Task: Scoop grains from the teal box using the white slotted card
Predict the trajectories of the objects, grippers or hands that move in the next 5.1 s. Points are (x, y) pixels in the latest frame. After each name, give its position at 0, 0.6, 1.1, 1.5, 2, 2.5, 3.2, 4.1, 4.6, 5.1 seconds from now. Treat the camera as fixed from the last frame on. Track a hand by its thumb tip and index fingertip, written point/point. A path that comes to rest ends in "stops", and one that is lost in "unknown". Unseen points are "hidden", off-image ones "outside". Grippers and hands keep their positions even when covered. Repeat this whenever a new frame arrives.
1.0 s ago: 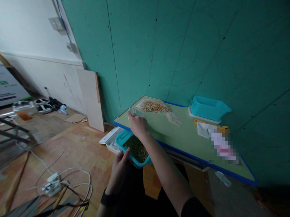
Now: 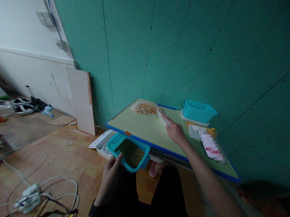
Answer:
teal plastic box: (129, 151) (129, 152) (129, 152) (129, 152) (127, 152) (125, 151) stops
white slotted card: (164, 119) (164, 135) (170, 122) (161, 114) (156, 113) (153, 112) (153, 111) (149, 110) (144, 108) (146, 110)
loose yellow grains: (147, 109) (147, 109) (147, 109) (147, 109) (147, 109) (147, 109) (139, 112) (138, 115) (139, 115) (139, 117)
left hand: (123, 153)/(123, 157) (124, 154)/(123, 157) (123, 154)/(124, 156) (123, 153)/(123, 158) (121, 154)/(122, 161) (119, 152)/(120, 159) (117, 148)/(117, 156) (118, 149)/(118, 159) stops
right hand: (168, 126)/(163, 115) (175, 144)/(164, 135) (176, 126)/(173, 124) (164, 115)/(163, 114) (158, 115)/(159, 113) (153, 112)/(155, 113) (154, 112)/(156, 111) (150, 110)/(152, 109) (146, 109)/(148, 108) (147, 113)/(149, 111)

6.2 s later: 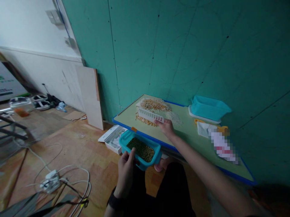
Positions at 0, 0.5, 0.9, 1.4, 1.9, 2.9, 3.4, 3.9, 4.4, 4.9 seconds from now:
teal plastic box: hidden (141, 148) (141, 149) (143, 152) (144, 153) (138, 150) (138, 148) (135, 147) (132, 146) (131, 145)
white slotted card: (151, 116) (158, 117) (177, 128) (179, 134) (170, 138) (166, 130) (161, 134) (155, 125) (154, 128) (149, 122)
right hand: (153, 120)/(154, 121) (161, 121)/(162, 122) (180, 132)/(180, 131) (182, 140)/(182, 139) (173, 144)/(173, 144) (168, 135)/(169, 135) (165, 139)/(164, 138) (158, 129)/(159, 129) (157, 133)/(158, 132) (152, 127)/(153, 126)

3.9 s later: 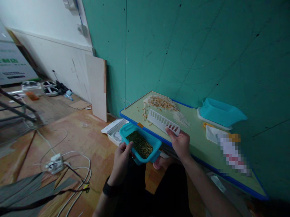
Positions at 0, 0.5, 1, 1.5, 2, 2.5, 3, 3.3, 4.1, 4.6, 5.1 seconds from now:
teal plastic box: (140, 143) (138, 141) (137, 140) (138, 142) (145, 146) (145, 146) (148, 147) stops
white slotted card: (164, 123) (163, 126) (158, 120) (172, 125) (172, 125) (171, 130) (185, 128) (185, 128) (184, 128) (182, 128) (179, 126)
left hand: (133, 142)/(133, 148) (131, 139)/(130, 146) (131, 138)/(128, 145) (132, 139)/(131, 146) (137, 143)/(135, 151) (137, 144)/(136, 151) (141, 147)/(141, 152) stops
right hand: (167, 128)/(167, 128) (166, 132)/(166, 131) (161, 125)/(161, 125) (174, 130)/(174, 129) (175, 129)/(175, 128) (176, 133)/(177, 132) (189, 132)/(190, 130) (189, 132)/(189, 130) (188, 132)/(188, 130) (185, 131)/(185, 130) (182, 131)/(182, 128)

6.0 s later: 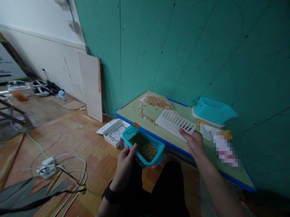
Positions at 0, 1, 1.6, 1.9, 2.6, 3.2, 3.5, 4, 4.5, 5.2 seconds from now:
white slotted card: (175, 125) (173, 120) (171, 122) (170, 123) (170, 128) (169, 131) (167, 127) (174, 121) (171, 122) (169, 123)
right hand: (179, 128)/(179, 126) (176, 124)/(177, 122) (175, 125)/(175, 123) (173, 126)/(174, 124) (174, 131)/(174, 129) (172, 135)/(172, 134) (170, 131)/(171, 130) (176, 124)/(177, 122) (174, 125)/(174, 122) (173, 126)/(173, 123)

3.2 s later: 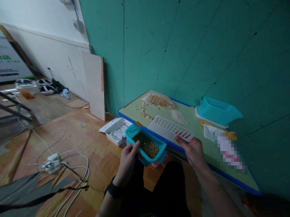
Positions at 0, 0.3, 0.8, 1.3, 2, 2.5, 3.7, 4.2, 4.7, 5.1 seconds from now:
white slotted card: (171, 131) (169, 126) (176, 121) (173, 122) (172, 123) (172, 125) (170, 130) (168, 124) (166, 127) (158, 131)
right hand: (175, 135)/(174, 133) (173, 131)/(173, 130) (179, 124)/(180, 122) (177, 125)/(177, 122) (175, 125)/(176, 123) (175, 127)/(176, 125) (173, 134)/(174, 133) (171, 129)/(172, 127) (169, 130)/(169, 129) (165, 139)/(160, 134)

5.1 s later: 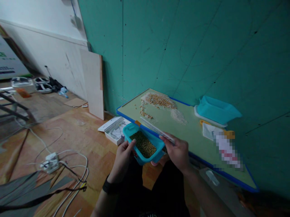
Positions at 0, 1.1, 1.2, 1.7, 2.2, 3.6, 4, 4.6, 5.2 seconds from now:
white slotted card: (157, 130) (162, 127) (163, 126) (163, 121) (169, 115) (165, 115) (164, 115) (162, 116) (161, 117)
right hand: (164, 138)/(159, 133) (164, 135)/(162, 138) (164, 133)/(163, 141) (164, 127)/(163, 137) (170, 122)/(170, 127) (167, 118)/(168, 117) (167, 118)/(168, 117) (165, 119)/(166, 116) (165, 120)/(166, 118)

